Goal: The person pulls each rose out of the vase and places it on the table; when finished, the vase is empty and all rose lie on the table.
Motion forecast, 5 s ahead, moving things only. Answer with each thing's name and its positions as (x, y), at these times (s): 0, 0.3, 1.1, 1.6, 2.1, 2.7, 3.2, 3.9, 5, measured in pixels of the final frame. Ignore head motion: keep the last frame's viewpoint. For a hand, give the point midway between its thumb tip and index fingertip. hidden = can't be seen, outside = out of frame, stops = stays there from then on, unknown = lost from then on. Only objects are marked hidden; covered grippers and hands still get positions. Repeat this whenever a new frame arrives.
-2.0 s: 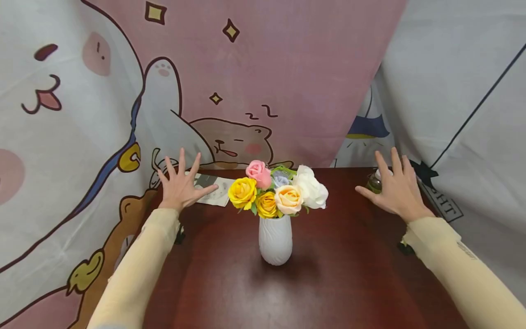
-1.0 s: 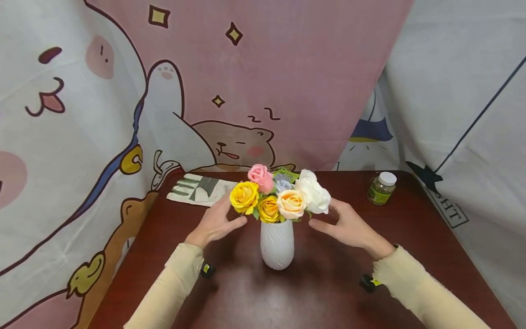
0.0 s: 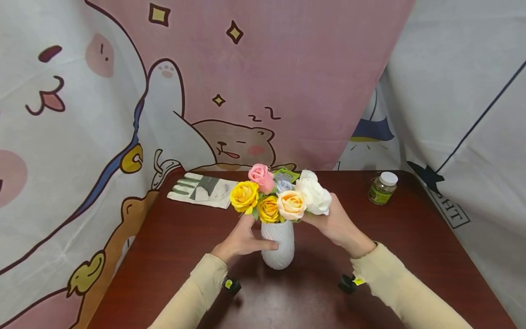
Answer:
white rose: (313, 193) (314, 195) (315, 195) (315, 193) (316, 190) (321, 169) (320, 160) (319, 151) (317, 147)
peach rose: (291, 205) (291, 205) (291, 205) (291, 205) (291, 205) (295, 195) stops
light blue rose: (284, 186) (284, 186) (284, 186) (284, 186) (284, 186) (286, 177) (289, 171) (284, 165) (284, 165)
white ceramic vase: (278, 245) (278, 245) (278, 245) (278, 245) (278, 245) (280, 232) (281, 228) stops
left hand: (282, 224) (282, 224) (283, 225) (283, 226) (282, 225) (286, 214) (285, 208) stops
right hand: (300, 203) (299, 204) (299, 199) (299, 202) (301, 198) (308, 183) (310, 175) (311, 168) (308, 165)

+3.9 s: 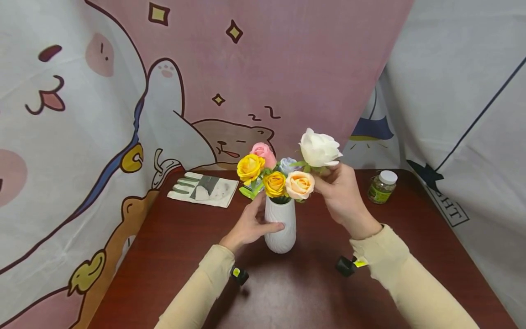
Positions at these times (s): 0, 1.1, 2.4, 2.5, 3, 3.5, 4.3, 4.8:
white rose: (319, 150) (316, 146) (326, 138) (326, 138) (332, 134) (337, 123) (357, 106) (377, 101)
right hand: (311, 167) (307, 164) (307, 148) (306, 149) (310, 145) (318, 144) (331, 133) (349, 123)

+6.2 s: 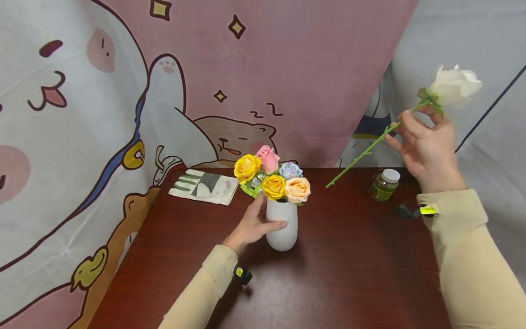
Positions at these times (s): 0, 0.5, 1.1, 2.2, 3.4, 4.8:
white rose: (452, 88) (398, 128) (343, 174) (319, 200) (316, 203) (316, 203)
peach rose: (298, 189) (298, 189) (298, 189) (298, 189) (297, 189) (309, 177)
right hand: (416, 111) (385, 149) (343, 194) (323, 218) (301, 199) (303, 182)

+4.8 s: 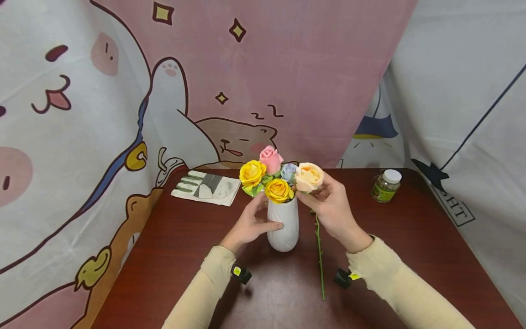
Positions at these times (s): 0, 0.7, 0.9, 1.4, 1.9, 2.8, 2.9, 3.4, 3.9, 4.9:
peach rose: (309, 177) (311, 170) (309, 169) (308, 166) (325, 139) (386, 105) (395, 103) (426, 92) (391, 113) (346, 179)
right hand: (303, 183) (304, 176) (305, 173) (303, 172) (316, 155) (368, 124) (374, 122) (400, 114) (385, 137) (353, 196)

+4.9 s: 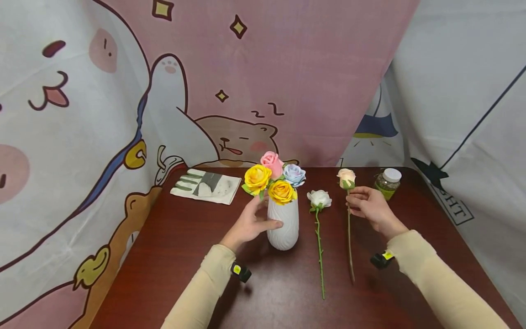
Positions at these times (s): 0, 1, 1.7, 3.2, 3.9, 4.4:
peach rose: (346, 178) (340, 204) stops
light blue rose: (294, 175) (294, 175) (294, 175) (294, 175) (298, 171) (305, 160)
right hand: (354, 195) (350, 221) (349, 199) (293, 184) (295, 177) (300, 169)

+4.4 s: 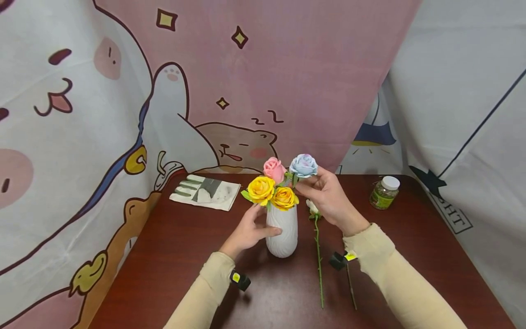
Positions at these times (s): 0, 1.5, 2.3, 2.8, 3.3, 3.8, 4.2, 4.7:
light blue rose: (303, 166) (308, 157) (312, 142) (330, 123) (365, 106) (398, 101) (421, 94) (408, 116)
right hand: (299, 175) (303, 168) (307, 159) (322, 141) (351, 127) (380, 119) (404, 114) (397, 139)

